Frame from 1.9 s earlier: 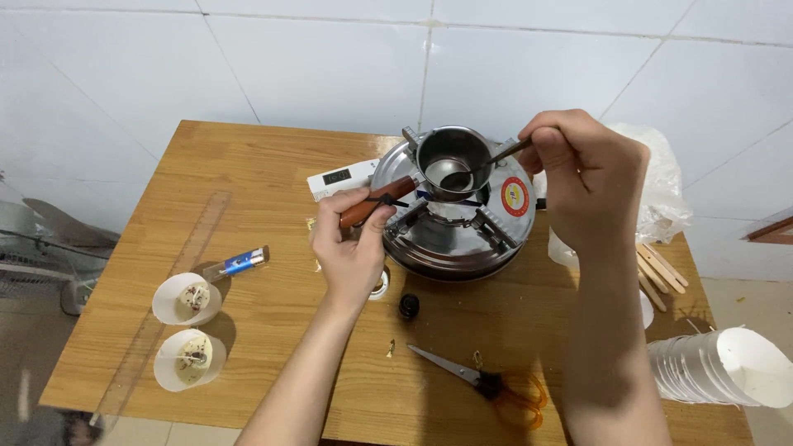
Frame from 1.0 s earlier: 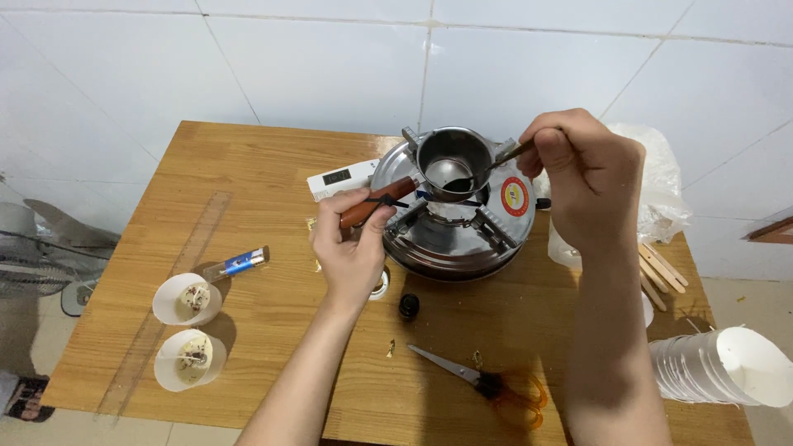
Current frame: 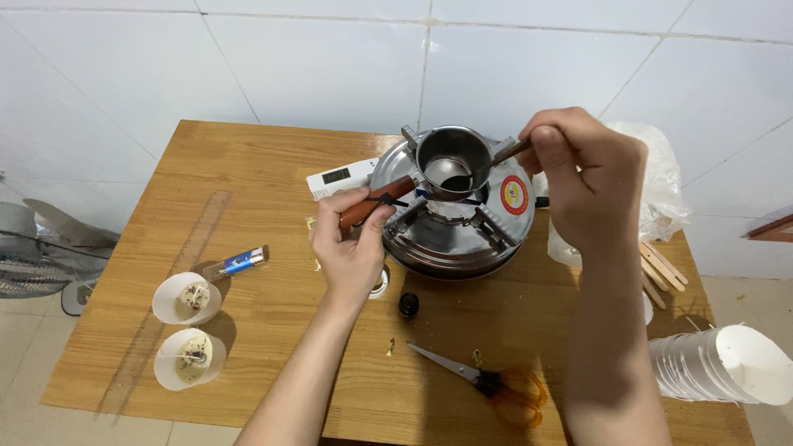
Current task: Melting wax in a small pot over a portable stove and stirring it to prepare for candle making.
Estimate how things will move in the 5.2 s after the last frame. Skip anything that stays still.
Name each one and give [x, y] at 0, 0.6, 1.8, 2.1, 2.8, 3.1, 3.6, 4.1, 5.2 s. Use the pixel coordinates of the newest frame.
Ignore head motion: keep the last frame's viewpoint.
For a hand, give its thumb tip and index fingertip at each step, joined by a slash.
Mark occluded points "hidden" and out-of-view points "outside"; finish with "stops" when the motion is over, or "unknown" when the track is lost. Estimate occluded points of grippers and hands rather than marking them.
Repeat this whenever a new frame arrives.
metal spoon: [494, 162] [477, 146] [493, 161] [496, 140] [494, 159] [495, 143] [495, 162] [477, 143] [486, 160]
right hand: [544, 125]/[523, 146] [526, 128]/[506, 138] [541, 119]/[524, 146] [550, 107]/[530, 133] [545, 114]/[530, 138] [550, 106]/[529, 129] [540, 120]/[525, 143] [523, 121]/[504, 137] [536, 122]/[519, 143]

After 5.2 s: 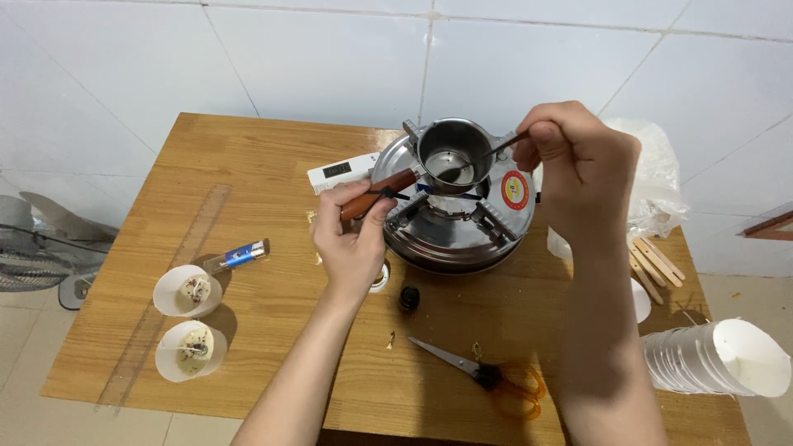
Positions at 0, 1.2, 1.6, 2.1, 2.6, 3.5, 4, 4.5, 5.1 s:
small steel pot with wooden handle: [452, 156] [453, 156] [451, 155] [451, 155] [451, 154] [451, 156] [450, 156] [443, 154] [547, 295]
metal spoon: [488, 154] [504, 149] [483, 138] [500, 150] [485, 144] [492, 141] [493, 157] [495, 164] [605, 311]
left hand: [388, 198]/[366, 188] [387, 198]/[365, 188] [387, 199]/[366, 188] [387, 197]/[365, 188] [386, 197]/[364, 188] [386, 198]/[364, 188] [384, 197]/[361, 189] [373, 197]/[350, 188] [448, 346]/[431, 340]
right hand: [539, 116]/[521, 137] [567, 112]/[543, 132] [532, 121]/[512, 131] [562, 110]/[545, 133] [535, 125]/[516, 136] [548, 122]/[527, 121] [544, 140]/[523, 143] [598, 227]/[642, 163] outside/[726, 445]

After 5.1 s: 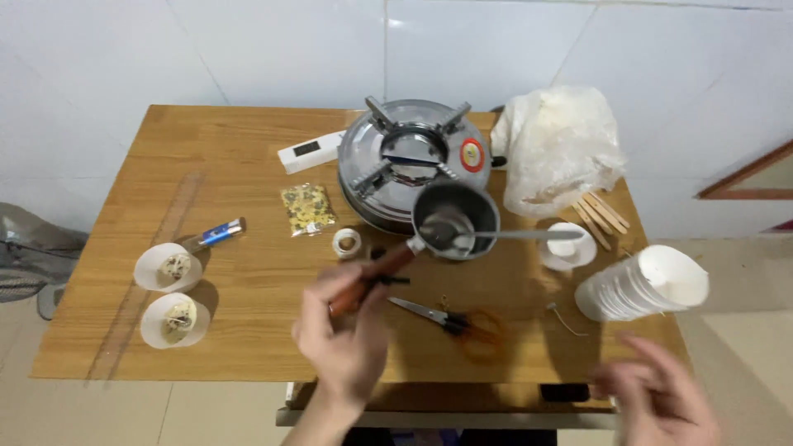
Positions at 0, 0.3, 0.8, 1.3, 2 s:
small steel pot with wooden handle: [452, 222] [477, 272] [463, 259] stops
metal spoon: [508, 234] [513, 278] [495, 256] [493, 248] [492, 249]
left hand: [380, 283]/[359, 275] [429, 322]/[414, 314] [433, 307]/[418, 302] [439, 308]/[419, 300] [432, 319]/[414, 312]
right hand: [618, 363]/[622, 336] [545, 351]/[548, 329] [578, 341]/[583, 330] [567, 344]/[573, 330] [532, 306]/[547, 274]

